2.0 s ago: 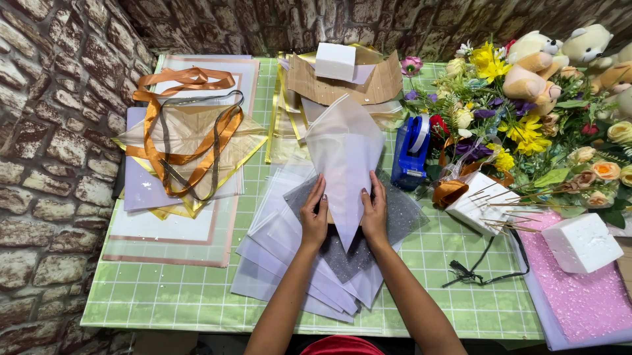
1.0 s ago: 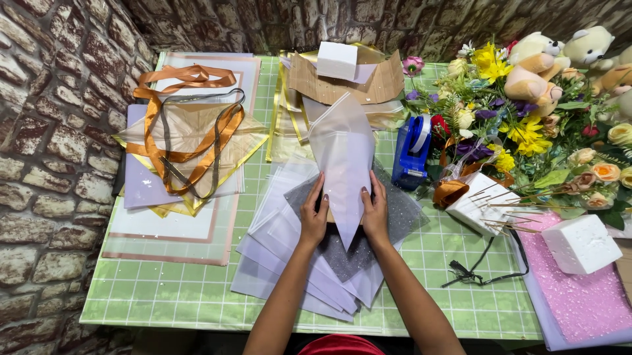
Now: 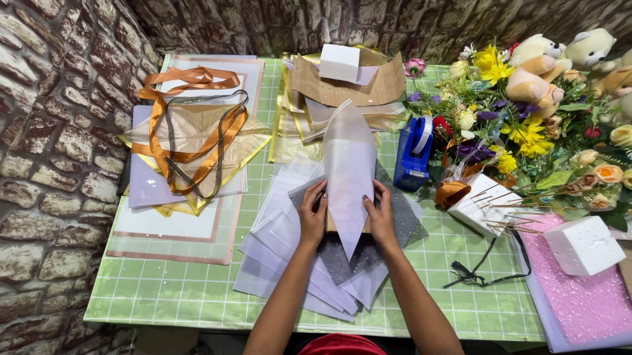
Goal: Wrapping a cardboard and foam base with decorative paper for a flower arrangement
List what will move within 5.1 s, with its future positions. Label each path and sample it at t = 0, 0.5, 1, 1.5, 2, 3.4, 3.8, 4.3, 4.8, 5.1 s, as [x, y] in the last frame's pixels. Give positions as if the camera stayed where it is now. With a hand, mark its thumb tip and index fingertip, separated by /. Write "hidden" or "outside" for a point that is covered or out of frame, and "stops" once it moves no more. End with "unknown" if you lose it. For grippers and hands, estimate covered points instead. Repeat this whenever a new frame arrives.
left hand: [326, 194]/[326, 180] [331, 195]/[331, 179] [331, 197]/[330, 181] [331, 198]/[336, 190] [338, 204]/[336, 193] stops
right hand: [366, 199]/[376, 182] [369, 197]/[376, 176] [364, 198]/[378, 174] [363, 198]/[377, 175] [372, 195]/[388, 171] [417, 190]/[418, 193] [404, 190]/[399, 194] [377, 194]/[381, 170] [368, 201]/[382, 172] [366, 201]/[382, 173]

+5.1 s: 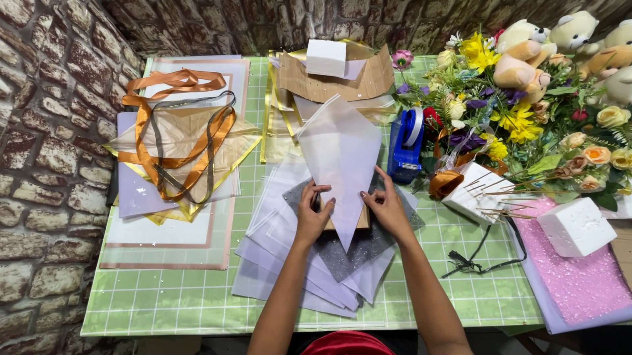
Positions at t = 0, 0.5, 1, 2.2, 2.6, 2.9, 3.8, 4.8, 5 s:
left hand: [334, 202]/[329, 190] [334, 202]/[329, 190] [334, 202]/[329, 190] [333, 201]/[329, 190] [334, 201]/[330, 190] [327, 199]/[331, 186] [324, 200]/[319, 176] stops
right hand: [362, 195]/[376, 166] [368, 197]/[374, 168] [367, 198]/[375, 167] [368, 201]/[371, 179] [358, 201]/[361, 182] [360, 200]/[361, 184] [419, 165]/[419, 158] [410, 180]/[410, 182] [413, 181]/[414, 182]

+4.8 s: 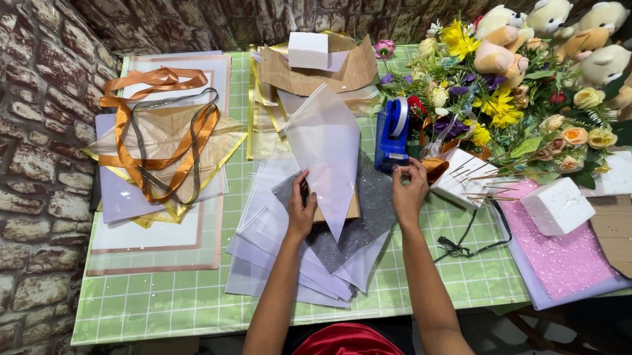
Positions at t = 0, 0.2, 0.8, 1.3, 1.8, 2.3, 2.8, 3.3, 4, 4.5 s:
left hand: [313, 193]/[306, 170] [312, 193]/[306, 170] [313, 194]/[306, 171] [314, 195]/[307, 171] [314, 194]/[307, 170] [314, 196]/[307, 170] [314, 198]/[306, 171] [315, 200]/[294, 174] [302, 187]/[304, 195] [306, 188]/[304, 191]
right hand: [396, 169]/[397, 171] [399, 169]/[400, 171] [356, 172]/[354, 171] [316, 186]/[316, 189] [315, 187]/[315, 190] [316, 192]/[315, 191] [315, 194]/[314, 191] [316, 195]/[307, 187] [314, 194]/[299, 175] [315, 194]/[299, 175]

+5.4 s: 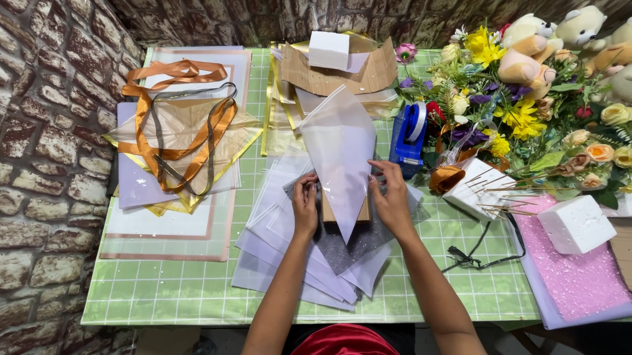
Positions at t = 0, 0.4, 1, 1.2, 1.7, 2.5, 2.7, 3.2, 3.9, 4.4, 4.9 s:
folded translucent lavender wrapping paper: [341, 156] [342, 155] [337, 139] stops
brown cardboard-covered foam base: [346, 208] [345, 207] [342, 192] stops
left hand: [312, 185]/[314, 180] [321, 189]/[319, 174] [330, 198]/[317, 170] [326, 192]/[318, 167] [318, 188]/[318, 170] [320, 189]/[319, 170] [322, 191]/[318, 170] [323, 192]/[320, 171] [326, 194]/[318, 172] [343, 204]/[322, 172] [345, 209]/[327, 174]
right hand: [372, 176]/[370, 161] [369, 191]/[379, 175] [361, 199]/[367, 178] [371, 192]/[372, 173] [416, 158]/[416, 152] [411, 175]/[408, 174] [411, 177]/[408, 176] [410, 179]/[406, 177] [407, 183]/[403, 180] [361, 193]/[355, 189] [344, 194]/[339, 165]

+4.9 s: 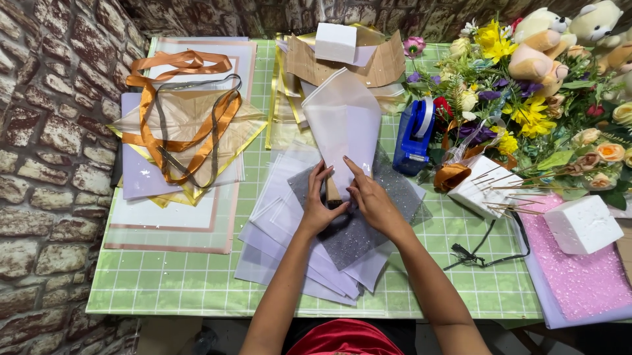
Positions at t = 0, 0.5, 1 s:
left hand: [350, 204]/[332, 168] [348, 199]/[346, 186] [344, 194]/[346, 185]
right hand: [350, 188]/[345, 159] [350, 191]/[357, 157] [358, 195]/[363, 175]

